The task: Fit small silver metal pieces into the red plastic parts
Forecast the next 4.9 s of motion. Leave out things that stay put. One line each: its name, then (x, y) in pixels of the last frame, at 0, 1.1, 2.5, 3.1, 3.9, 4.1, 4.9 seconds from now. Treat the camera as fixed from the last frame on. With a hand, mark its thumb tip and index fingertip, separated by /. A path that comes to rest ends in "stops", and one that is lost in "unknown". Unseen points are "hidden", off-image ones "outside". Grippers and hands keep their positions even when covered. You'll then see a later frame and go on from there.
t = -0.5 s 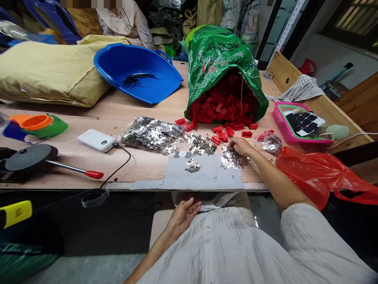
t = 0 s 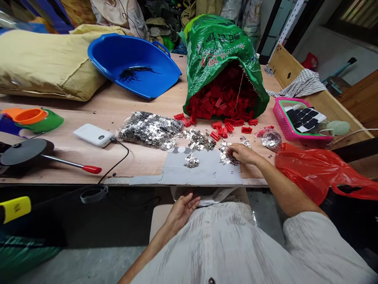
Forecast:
red plastic part: (246, 130) (246, 130) (246, 130) (246, 130) (246, 130) (246, 129) (232, 147)
left hand: (193, 195)/(186, 198) (197, 193)/(193, 193) (196, 194)/(190, 197) (196, 194)/(193, 194) (195, 194)/(191, 195) (195, 194)/(189, 196) (202, 195)/(202, 191)
right hand: (236, 152)/(227, 153) (234, 162)/(222, 157) (234, 156)/(229, 157) (249, 159)/(250, 153) (236, 152)/(231, 148) (247, 136)/(245, 127) (234, 150)/(234, 150)

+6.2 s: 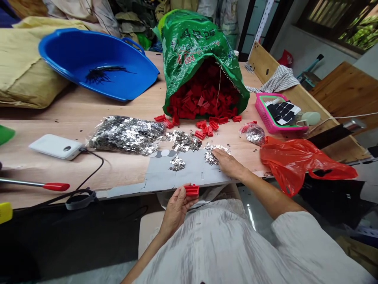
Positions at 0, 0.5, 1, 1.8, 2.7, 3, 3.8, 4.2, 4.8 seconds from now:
right hand: (221, 160)/(210, 152) (213, 149)/(200, 147) (222, 157)/(212, 151) (224, 146)/(217, 147) (214, 145)/(215, 144) (215, 146)/(215, 146) (222, 145)/(219, 146) (223, 148)/(220, 149) (230, 156)/(224, 154)

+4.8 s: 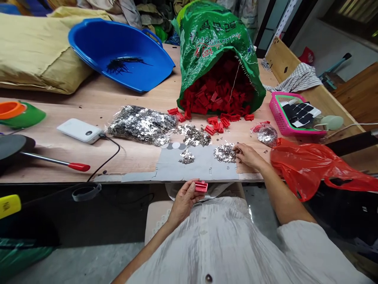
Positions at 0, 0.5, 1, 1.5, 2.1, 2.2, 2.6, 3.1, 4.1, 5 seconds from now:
red plastic part: (201, 186) (199, 187) (197, 181) (195, 181) (191, 181) (190, 182) (186, 184) (181, 187) (183, 186) (186, 187)
left hand: (196, 183)/(198, 180) (193, 183)/(198, 181) (194, 180)/(197, 169) (196, 184)/(193, 174) (197, 187)/(190, 171) (195, 186)/(189, 170) (184, 186)/(184, 172) (179, 187)/(180, 174) (184, 186)/(179, 180) (187, 187)/(182, 182)
right hand: (239, 155)/(233, 152) (236, 152)/(230, 150) (227, 161)/(225, 160) (224, 162)/(224, 163) (227, 160)/(223, 160) (226, 158)/(223, 158) (198, 161)/(194, 157) (197, 154)/(193, 153) (203, 155)/(200, 152) (201, 153)/(197, 153)

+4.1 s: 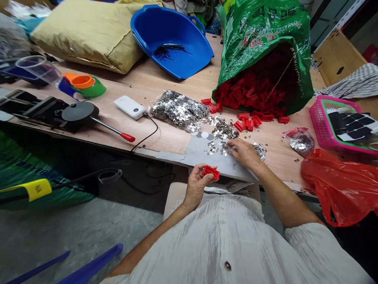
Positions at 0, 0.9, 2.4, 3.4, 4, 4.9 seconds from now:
red plastic part: (211, 174) (212, 175) (214, 169) (218, 174) (224, 181) (228, 182)
left hand: (212, 174)/(207, 167) (215, 176)/(209, 170) (220, 175)/(214, 163) (224, 180)/(220, 167) (228, 187)/(229, 175) (227, 187)/(227, 176)
right hand: (231, 149)/(227, 146) (228, 147)/(224, 145) (229, 160)/(228, 160) (230, 171)/(229, 168) (231, 181)/(233, 175) (238, 190)/(235, 180)

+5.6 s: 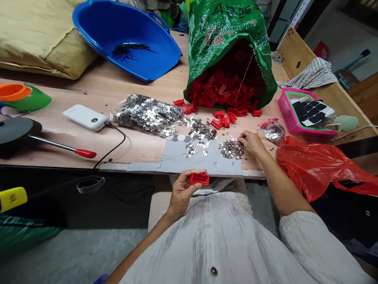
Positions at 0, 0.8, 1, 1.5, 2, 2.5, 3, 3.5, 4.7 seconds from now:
red plastic part: (200, 179) (198, 170) (199, 170) (201, 172) (196, 167) (198, 167) (198, 167) (197, 167) (199, 177)
left hand: (200, 183)/(198, 173) (197, 170)/(198, 156) (198, 171)/(199, 156) (201, 175)/(202, 160) (202, 173)/(201, 162) (203, 172)/(205, 162) (203, 172)/(204, 163) (203, 173)/(204, 164) (195, 169)/(196, 173)
right hand: (241, 139)/(240, 139) (215, 174)/(205, 178) (217, 174)/(205, 179) (212, 179)/(211, 171) (213, 171)/(207, 164) (213, 171)/(206, 167) (210, 171)/(206, 171) (210, 170)/(206, 171) (206, 178)/(198, 170)

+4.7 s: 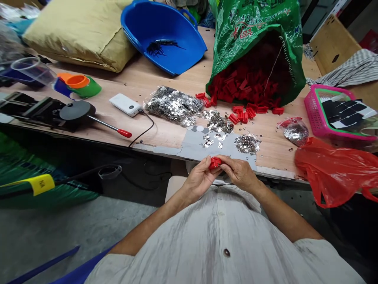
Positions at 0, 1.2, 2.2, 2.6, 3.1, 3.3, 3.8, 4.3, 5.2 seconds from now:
red plastic part: (234, 118) (220, 131) (205, 158) (209, 159) (211, 165) (212, 166) (212, 168) (215, 165) (222, 164)
small yellow-handled tool: hidden hidden hidden (229, 152) (228, 153) (228, 153) (227, 154) (232, 156) (237, 161)
small silver metal piece: hidden hidden (225, 144) (219, 154) hidden hidden hidden hidden hidden
left hand: (212, 156)/(213, 159) (211, 166)/(215, 159) (208, 163)/(202, 154) (211, 162)/(211, 151) (209, 160)/(216, 159) (210, 160)/(216, 160) (212, 161)/(216, 156) (215, 158)/(220, 157) (226, 172)/(226, 161)
right hand: (221, 166)/(214, 158) (225, 133)/(226, 136) (227, 145)/(225, 144) (222, 154)/(222, 154) (222, 160)/(216, 160) (223, 162)/(214, 163) (224, 159)/(222, 159) (222, 161)/(226, 161) (226, 164)/(229, 162)

